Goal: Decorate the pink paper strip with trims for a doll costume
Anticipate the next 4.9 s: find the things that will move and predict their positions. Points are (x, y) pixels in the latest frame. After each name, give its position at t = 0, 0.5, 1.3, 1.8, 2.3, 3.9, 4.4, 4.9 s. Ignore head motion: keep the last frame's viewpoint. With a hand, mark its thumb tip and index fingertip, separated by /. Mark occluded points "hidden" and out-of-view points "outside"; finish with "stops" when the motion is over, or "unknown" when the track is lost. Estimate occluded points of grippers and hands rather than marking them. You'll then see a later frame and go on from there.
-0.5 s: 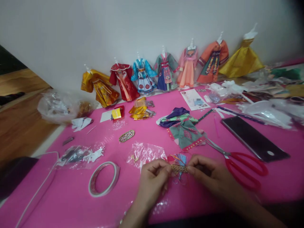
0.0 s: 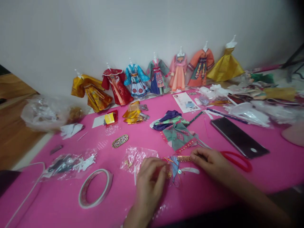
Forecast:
narrow gold filigree bar: (183, 158) (180, 160) (165, 192) (161, 167) (159, 167) (173, 172) (169, 190) (171, 179)
oval gold filigree ornament: (170, 174) (170, 174) (170, 174) (170, 174) (170, 174) (164, 188) (167, 192) (170, 183)
left hand: (164, 167)/(169, 167) (163, 167)/(167, 164) (148, 184)/(155, 172) (143, 191)/(152, 181) (160, 190)/(163, 176) (162, 188)/(160, 187) (168, 191)/(169, 190) (143, 181)/(141, 165)
right hand: (191, 155)/(195, 164) (187, 157)/(193, 165) (172, 186)/(169, 192) (171, 161)/(173, 170) (169, 160)/(167, 163) (177, 170)/(177, 170) (171, 189)/(168, 190) (173, 181)/(173, 181)

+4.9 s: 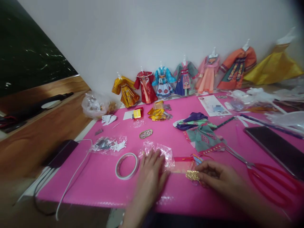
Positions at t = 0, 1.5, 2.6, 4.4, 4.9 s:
narrow gold filigree bar: (193, 174) (188, 173) (185, 173) (157, 163) (149, 163)
oval gold filigree ornament: (192, 176) (187, 174) (185, 174) (155, 166) (146, 167)
small clear plastic bag: (158, 154) (165, 160) (169, 165) (173, 169) (163, 168)
small round silver gem: hidden hidden hidden (197, 178) (184, 160)
left hand: (165, 169)/(164, 155) (176, 172)/(179, 172) (176, 171)/(178, 172) (177, 177)/(184, 171) (171, 175)/(173, 166)
right hand: (195, 175)/(195, 176) (191, 171)/(190, 174) (193, 172)/(189, 175) (202, 178)/(197, 181) (186, 158)/(187, 163)

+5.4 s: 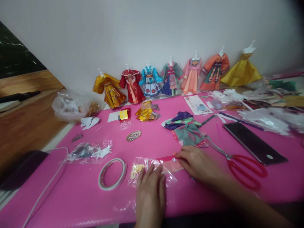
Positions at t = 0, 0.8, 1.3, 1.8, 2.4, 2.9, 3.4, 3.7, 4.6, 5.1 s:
small round iridescent gem: hidden (193, 168) (193, 171) (194, 162) (175, 166) (176, 167) (176, 168) (175, 168) hidden hidden
left hand: (161, 179)/(163, 169) (162, 179)/(164, 172) (161, 178)/(164, 172) (161, 178)/(164, 171) (160, 179)/(163, 171) (159, 178)/(161, 169) (159, 178)/(162, 171) (160, 178)/(162, 170) (159, 181)/(164, 175) (159, 180)/(164, 177)
right hand: (179, 158)/(177, 161) (198, 168)/(193, 169) (198, 171)/(194, 171) (197, 162)/(196, 164) (179, 165)/(179, 168) (180, 165)/(181, 170) (181, 165)/(181, 171) (180, 166)/(179, 170) (182, 161)/(181, 166) (176, 160)/(177, 163)

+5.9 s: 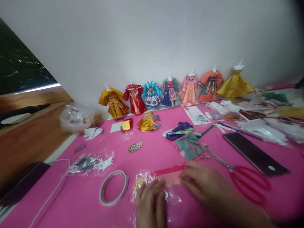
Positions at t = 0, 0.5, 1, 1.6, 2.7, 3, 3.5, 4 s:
light blue tassel: (190, 171) (190, 171) (190, 171) (190, 171) (169, 186) (169, 187) (165, 182) (165, 182)
thin red cord: hidden (197, 165) (197, 165) (197, 165) (197, 165) (197, 165) (198, 167) (171, 193)
right hand: (185, 179)/(183, 185) (206, 182)/(201, 186) (188, 192)/(188, 198) (209, 188)/(205, 192) (189, 200)/(186, 209) (174, 199)/(172, 204) (206, 169)/(206, 172) (179, 191)/(178, 200)

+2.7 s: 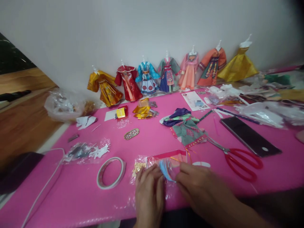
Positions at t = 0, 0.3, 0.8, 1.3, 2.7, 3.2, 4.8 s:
narrow gold filigree bar: (140, 165) (140, 165) (140, 165) (140, 165) (140, 165) (140, 165) (141, 176)
oval gold filigree ornament: (137, 168) (137, 168) (137, 168) (137, 168) (137, 168) (137, 168) (138, 180)
small clear plastic bag: (154, 172) (151, 167) (154, 171) (152, 169) (154, 170) (154, 171) (161, 186)
thin orange ribbon: (178, 158) (178, 158) (178, 158) (178, 158) (174, 173) (175, 192) hidden
thin red cord: (192, 151) (192, 151) (195, 151) (167, 176) hidden hidden hidden
left hand: (159, 177)/(164, 173) (159, 178)/(164, 175) (158, 177)/(161, 175) (158, 176)/(162, 175) (158, 176)/(162, 176) (158, 177)/(161, 175) (158, 185)/(163, 184)
right hand: (184, 181)/(181, 189) (170, 180)/(168, 185) (202, 153)/(201, 155) (175, 174)/(174, 181) (187, 180)/(183, 184) (186, 174)/(184, 180) unknown

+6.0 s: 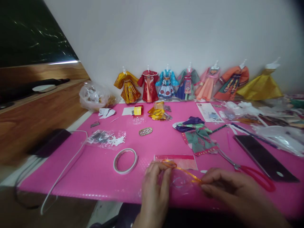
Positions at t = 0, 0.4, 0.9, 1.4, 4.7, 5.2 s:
small clear plastic bag: (177, 182) (177, 179) (189, 185) (192, 184) (261, 200) hidden
thin orange ribbon: (186, 173) (182, 164) (192, 174) (199, 183) (268, 183) hidden
left hand: (169, 169)/(172, 171) (176, 176)/(180, 177) (180, 174)/(185, 175) (184, 176)/(190, 176) unknown
right hand: (197, 186)/(199, 191) (191, 186)/(185, 194) (207, 163)/(201, 153) (206, 189)/(200, 196) (292, 220)/(270, 216) outside

